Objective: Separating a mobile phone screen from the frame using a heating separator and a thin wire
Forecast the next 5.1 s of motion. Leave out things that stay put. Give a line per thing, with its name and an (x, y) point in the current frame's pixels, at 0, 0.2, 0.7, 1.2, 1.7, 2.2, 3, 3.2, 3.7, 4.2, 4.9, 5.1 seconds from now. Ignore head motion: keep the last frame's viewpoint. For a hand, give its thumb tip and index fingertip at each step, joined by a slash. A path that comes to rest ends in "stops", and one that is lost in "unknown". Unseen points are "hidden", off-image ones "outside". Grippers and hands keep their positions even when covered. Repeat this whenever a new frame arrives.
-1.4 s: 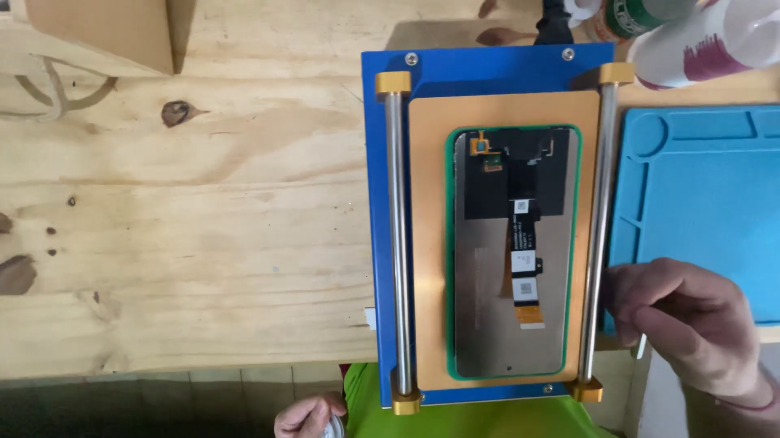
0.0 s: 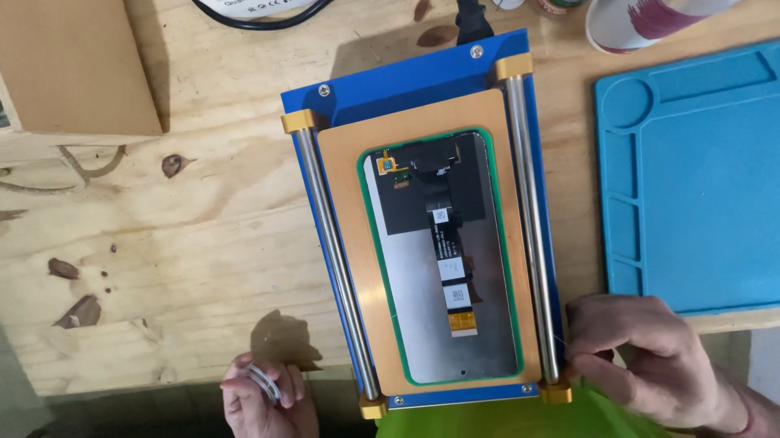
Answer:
small white spool of thin wire: (263, 382) (266, 376) (299, 362) (309, 365) (308, 364) (302, 353) (320, 369) (323, 367) (314, 381) (328, 406) (330, 431) (334, 435)
small pale green wire handle stick: hidden hidden hidden hidden hidden hidden hidden hidden (691, 417) (704, 382) (666, 363) (663, 356)
left hand: (228, 381)/(249, 360) (250, 373)/(249, 372) (288, 356)/(280, 342) (284, 353)/(306, 348) (291, 353)/(313, 345) (328, 358)/(320, 332) (301, 347)/(330, 348) (321, 349)/(335, 348) (312, 361)/(328, 356) (327, 378)/(343, 370) (330, 400)/(349, 394) (334, 404)/(354, 399)
right hand: (572, 359)/(573, 362) (580, 364)/(577, 373) (588, 381)/(576, 385) (586, 394)/(575, 400) (590, 403)/(576, 408) (599, 408)/(587, 414) (607, 421)/(597, 426) (608, 417)/(599, 425) (695, 382)/(687, 402) (704, 339)/(702, 359) (674, 328)/(667, 338) (670, 315)/(656, 327)

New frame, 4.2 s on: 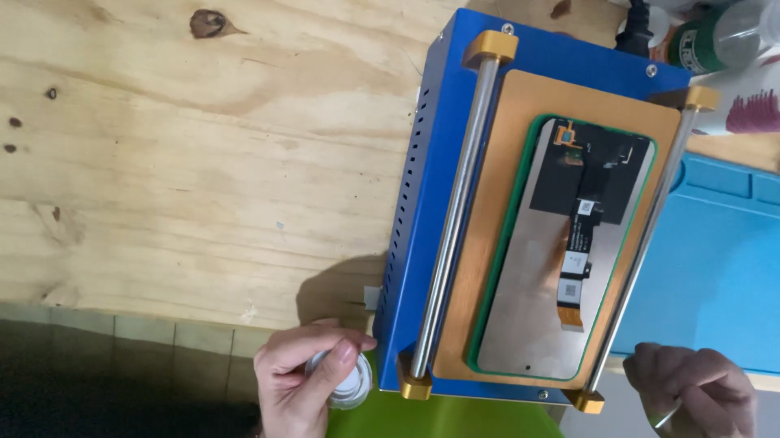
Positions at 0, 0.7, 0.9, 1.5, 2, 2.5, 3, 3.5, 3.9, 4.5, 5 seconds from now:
small white spool of thin wire: (344, 380) (319, 408) (311, 413) (293, 423) (277, 428) (262, 424) (161, 400) (242, 337) (272, 334) (281, 337) (301, 324)
small pale green wire handle stick: (667, 415) (658, 395) (655, 389) (640, 377) (630, 370) (613, 373) (605, 377) hidden hidden hidden hidden
left hand: (352, 348)/(363, 343) (327, 373)/(344, 370) (319, 378)/(338, 377) (298, 391)/(316, 391) (280, 397)/(297, 399) (267, 397)/(283, 399) (115, 400)/(143, 373) (213, 325)/(216, 320) (250, 307)/(252, 309) (260, 312)/(281, 316) (294, 323)/(286, 301)
right hand: (673, 381)/(670, 396) (675, 367)/(661, 374) (670, 356)/(655, 363) (650, 346)/(645, 352) (643, 339)/(634, 345) (621, 350)/(613, 346) (604, 350)/(595, 353) (589, 378)/(586, 383) (590, 391)/(584, 399) (592, 415)/(578, 421) (588, 427)/(579, 435)

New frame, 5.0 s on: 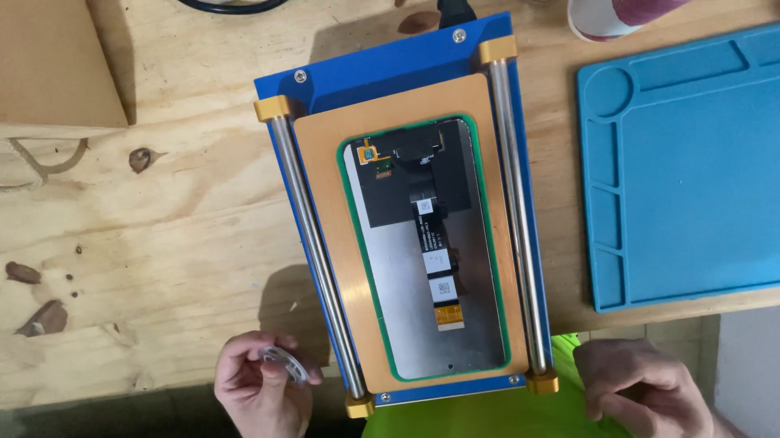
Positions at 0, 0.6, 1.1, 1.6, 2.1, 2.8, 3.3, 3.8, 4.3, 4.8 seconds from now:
small white spool of thin wire: (285, 363) (305, 363) (302, 354) (305, 374) (307, 405) (326, 429) (333, 434) (328, 431) (271, 432) (252, 408)
small pale green wire handle stick: hidden hidden hidden hidden (672, 369) (637, 347) (622, 335) (603, 333) (582, 338) (566, 347)
left hand: (271, 365)/(272, 345) (296, 347)/(311, 346) (284, 343)/(308, 338) (295, 352)/(313, 351) (306, 377)/(323, 372) (324, 397)/(343, 397) (331, 405)/(352, 411) (328, 405)/(346, 413) (256, 414)/(276, 411) (234, 387)/(226, 402)
right hand: (598, 396)/(589, 406) (609, 418)/(599, 430) outside/(600, 434) (647, 378)/(645, 389) (677, 318)/(666, 344) (641, 301)/(632, 318) (622, 297)/(617, 304) (604, 297)/(598, 297) (578, 306)/(574, 308) (559, 317)/(551, 320)

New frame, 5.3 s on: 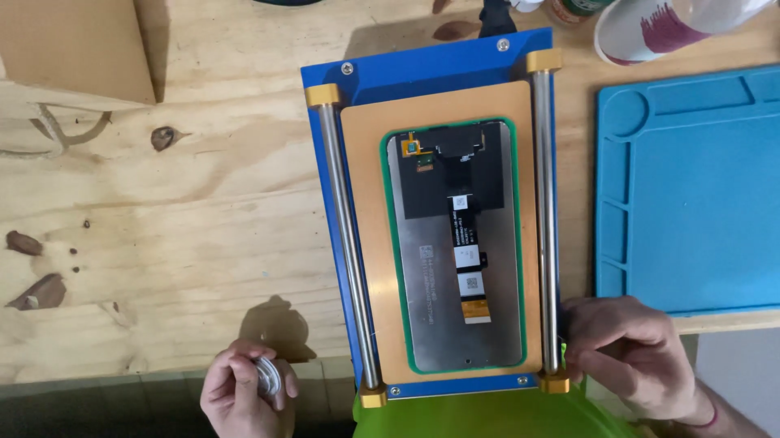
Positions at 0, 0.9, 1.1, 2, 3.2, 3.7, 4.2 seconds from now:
small white spool of thin wire: (268, 378) (295, 375) (295, 372) (301, 356) (326, 392) (327, 410) (320, 420)
small pale green wire handle stick: (585, 381) (596, 425) (596, 427) (612, 426) (639, 412) (627, 390) (620, 375)
left hand: (236, 359)/(263, 360) (274, 355)/(291, 357) (274, 353)/(293, 354) (303, 337)/(301, 331) (332, 368)/(342, 377) (337, 381)/(345, 396) (328, 392)/(337, 405)
right hand: (575, 355)/(570, 362) (583, 394)/(581, 407) (584, 397)/(583, 410) (601, 401)/(599, 411) (647, 373)/(636, 383) (637, 350)/(630, 358) (625, 336)/(621, 343)

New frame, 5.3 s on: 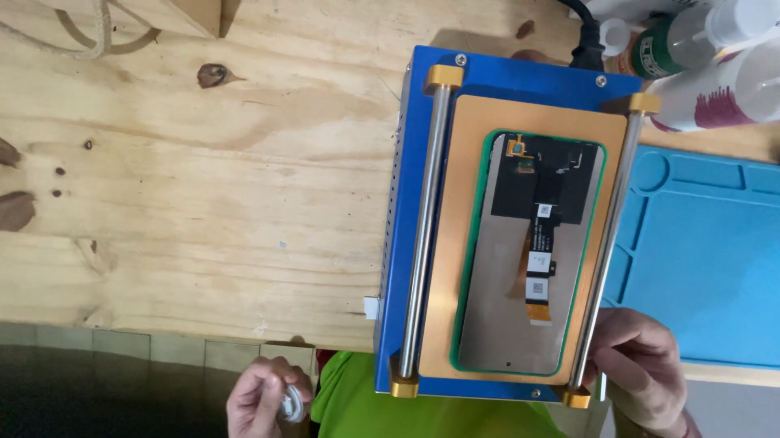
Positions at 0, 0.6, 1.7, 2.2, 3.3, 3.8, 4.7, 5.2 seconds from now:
small white spool of thin wire: (290, 403) (254, 364) (315, 345) (331, 357) (337, 348) (341, 359) (333, 408) (320, 413)
small pale green wire handle stick: (602, 386) (593, 385) (590, 432) outside hidden outside (626, 392) (611, 387)
left hand: (274, 380)/(293, 384) (242, 344)/(226, 340) (299, 325)/(319, 325) (322, 331)/(337, 336) (336, 324)/(348, 327) (339, 334)/(348, 331) (339, 374)/(355, 376) (327, 384)/(335, 379)
right hand: (600, 350)/(599, 355) (593, 348)/(586, 350) (589, 394)/(581, 402) (594, 411)/(586, 422) outside (625, 411)/(605, 419) (638, 359)/(621, 362) (619, 354)/(606, 353)

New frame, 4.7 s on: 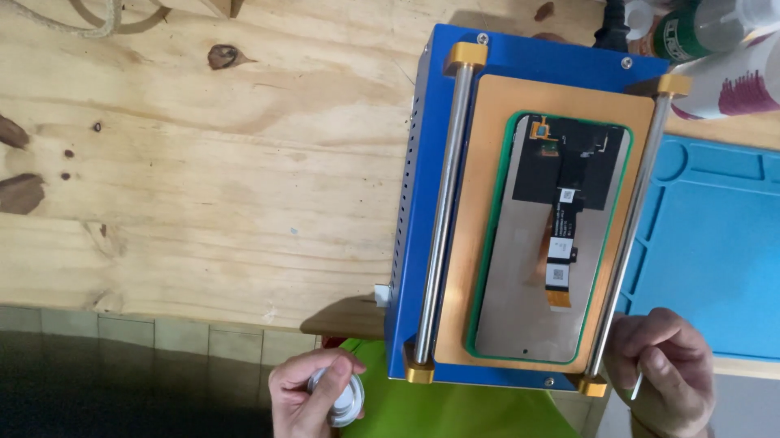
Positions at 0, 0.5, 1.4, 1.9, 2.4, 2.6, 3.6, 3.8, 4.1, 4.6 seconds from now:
small white spool of thin wire: (339, 398) (326, 403) (300, 392) (254, 349) (311, 335) (308, 340) (347, 327) (352, 349) (356, 340) (344, 338)
small pale green wire handle stick: (636, 386) (621, 380) (617, 365) (618, 371) (610, 391) (609, 397) hidden hidden hidden hidden
left hand: (345, 364)/(361, 366) (332, 374)/(341, 370) (288, 370)/(301, 368) (247, 335)/(236, 331) (299, 317)/(310, 308) (307, 312)/(313, 324) (342, 318)/(334, 298) (341, 321)/(363, 325) (351, 320)/(359, 314) (349, 314)/(355, 314)
right hand: (650, 352)/(631, 356) (629, 347)/(616, 346) (610, 334)/(600, 332) (615, 343)/(607, 342) (607, 361)/(601, 364) (610, 367)/(600, 372) (606, 389)/(601, 405) (609, 400)/(597, 411) (619, 406)/(601, 419) outside

